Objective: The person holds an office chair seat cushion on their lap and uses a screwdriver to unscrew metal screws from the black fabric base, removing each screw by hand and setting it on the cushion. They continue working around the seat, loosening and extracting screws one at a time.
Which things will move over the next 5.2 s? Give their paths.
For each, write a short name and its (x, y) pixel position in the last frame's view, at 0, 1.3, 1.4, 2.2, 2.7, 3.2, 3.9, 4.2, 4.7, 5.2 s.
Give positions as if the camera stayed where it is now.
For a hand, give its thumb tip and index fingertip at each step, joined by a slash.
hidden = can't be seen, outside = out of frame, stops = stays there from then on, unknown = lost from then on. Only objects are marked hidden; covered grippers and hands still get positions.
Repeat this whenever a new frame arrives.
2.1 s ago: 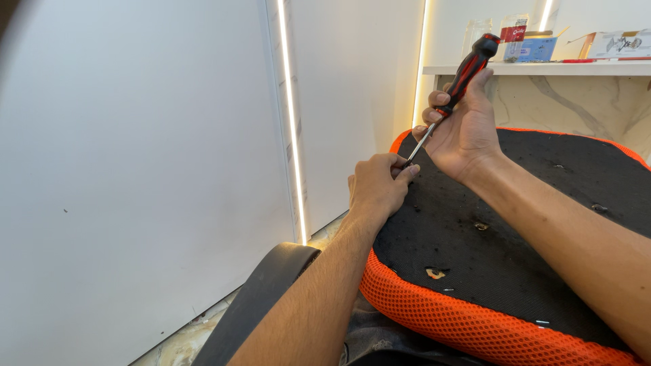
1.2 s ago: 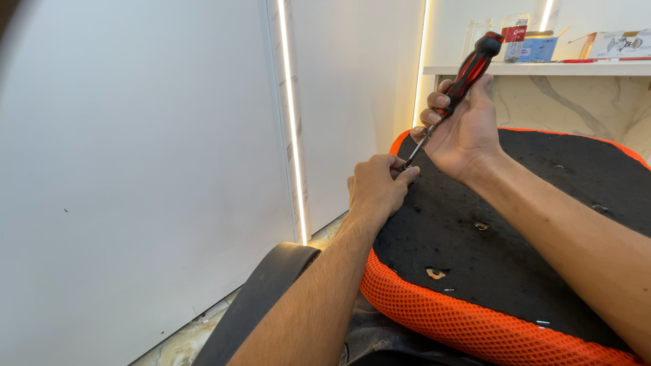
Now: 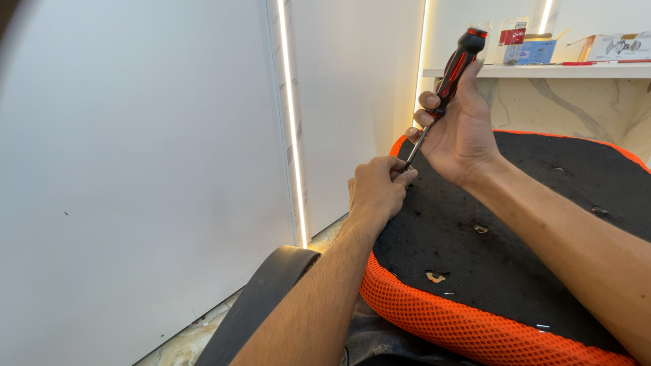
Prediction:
red and black screwdriver: (446, 91) (447, 91) (447, 91) (455, 95) (454, 94) (460, 99) (468, 121) (484, 122) (499, 134) (564, 176)
left hand: (414, 173)/(406, 174) (413, 173)/(407, 174) (413, 172)/(408, 174) (413, 174)/(405, 174) (415, 173)/(407, 176) (416, 173)/(407, 175) (414, 172)/(409, 176) (420, 172)/(403, 179) (415, 168)/(421, 173) (429, 172)/(408, 174)
right hand: (485, 61)/(444, 92) (486, 61)/(438, 88) (489, 62)/(445, 93) (498, 67)/(457, 100) (495, 71)/(452, 93) (501, 72)/(455, 92) (506, 102)/(469, 105) (528, 102)/(487, 107) (526, 105)/(495, 123) (538, 144)/(539, 166)

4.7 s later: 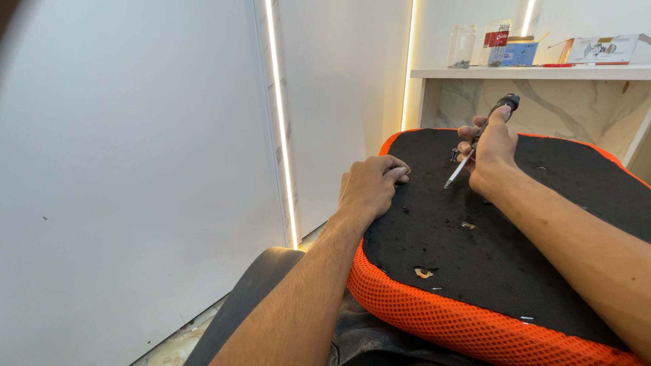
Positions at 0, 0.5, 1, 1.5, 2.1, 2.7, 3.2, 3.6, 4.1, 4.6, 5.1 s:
red and black screwdriver: (482, 134) (544, 174) (551, 184) (562, 184) (557, 182) (548, 203) (551, 192) (553, 188) (550, 186) (548, 190) (545, 190)
dark metal screw: (395, 171) (397, 174) hidden hidden hidden hidden (412, 179) (412, 176) (412, 178) (413, 181) (412, 184)
left hand: (401, 169)/(407, 173) (416, 173)/(395, 174) (409, 165)/(411, 170) (425, 159)/(426, 161) (408, 163)/(424, 158) (418, 177)/(421, 174) (415, 165)/(423, 170) (415, 161)/(419, 163) (422, 162)/(424, 168) (424, 167)/(420, 173) (415, 167)/(431, 168)
right hand: (507, 107)/(479, 124) (519, 144)/(521, 166) (513, 154)/(515, 176) (517, 154)/(525, 172) (515, 146)/(522, 166) (512, 174)/(523, 189) (516, 167)/(530, 182) (517, 162)/(533, 175) (515, 161)/(527, 176) (510, 165)/(525, 178) (510, 166)/(523, 180)

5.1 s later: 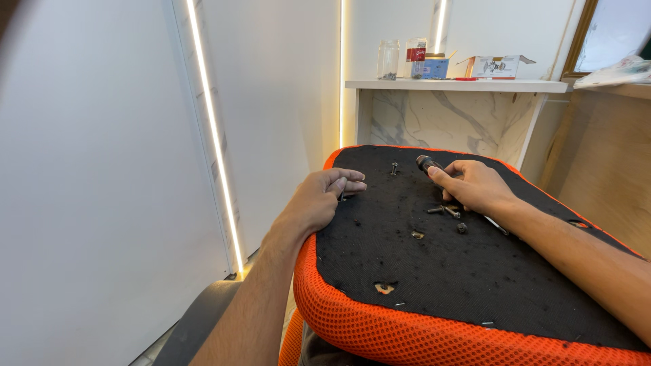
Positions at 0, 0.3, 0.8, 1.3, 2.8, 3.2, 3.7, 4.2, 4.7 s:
red and black screwdriver: (460, 192) (470, 165) (412, 97) (403, 108) (355, 103) (359, 108) (363, 108) (356, 108) (357, 106)
dark metal screw: (343, 195) (346, 193) (345, 188) (344, 182) stops
silver metal screw: (452, 211) (452, 211) (386, 177) hidden (370, 181) stops
left hand: (345, 179)/(361, 178) (344, 175)/(355, 180) (352, 180)/(353, 175) (377, 184)/(370, 178) (349, 176)/(349, 176) stops
right hand: (430, 171)/(442, 183) (459, 133)/(454, 149) (409, 82)/(412, 78) (405, 85)/(405, 82) (351, 81)/(350, 79) (370, 58)/(354, 81) (389, 59)/(364, 85) (349, 86)/(371, 41) (345, 85)/(364, 32)

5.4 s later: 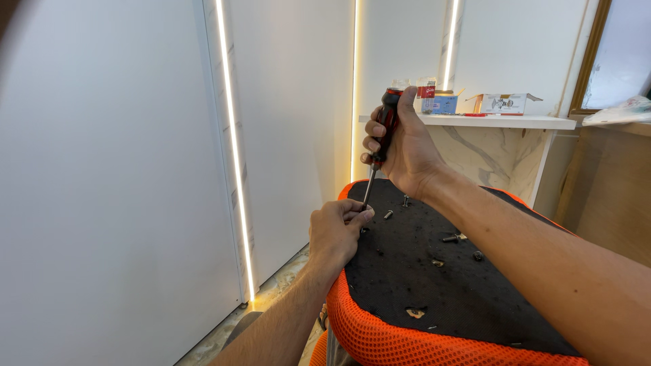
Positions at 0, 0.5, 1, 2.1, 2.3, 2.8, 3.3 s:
red and black screwdriver: (380, 146) (373, 147) (372, 150) (383, 145) (405, 149) (503, 179) (545, 203)
dark metal screw: (362, 216) (362, 217) (359, 218) (363, 215) (368, 215) (418, 225) (466, 235)
left hand: (370, 214)/(367, 212) (368, 217)/(367, 211) (369, 215)/(365, 211) (374, 218)/(367, 213) (376, 219)/(371, 214) (434, 207)/(422, 204) (464, 228)/(457, 223)
right hand: (418, 84)/(384, 121) (408, 82)/(378, 119) (410, 72)/(372, 121) (413, 86)/(385, 115) (448, 103)/(412, 117) (550, 151)/(516, 148) (577, 187)/(559, 181)

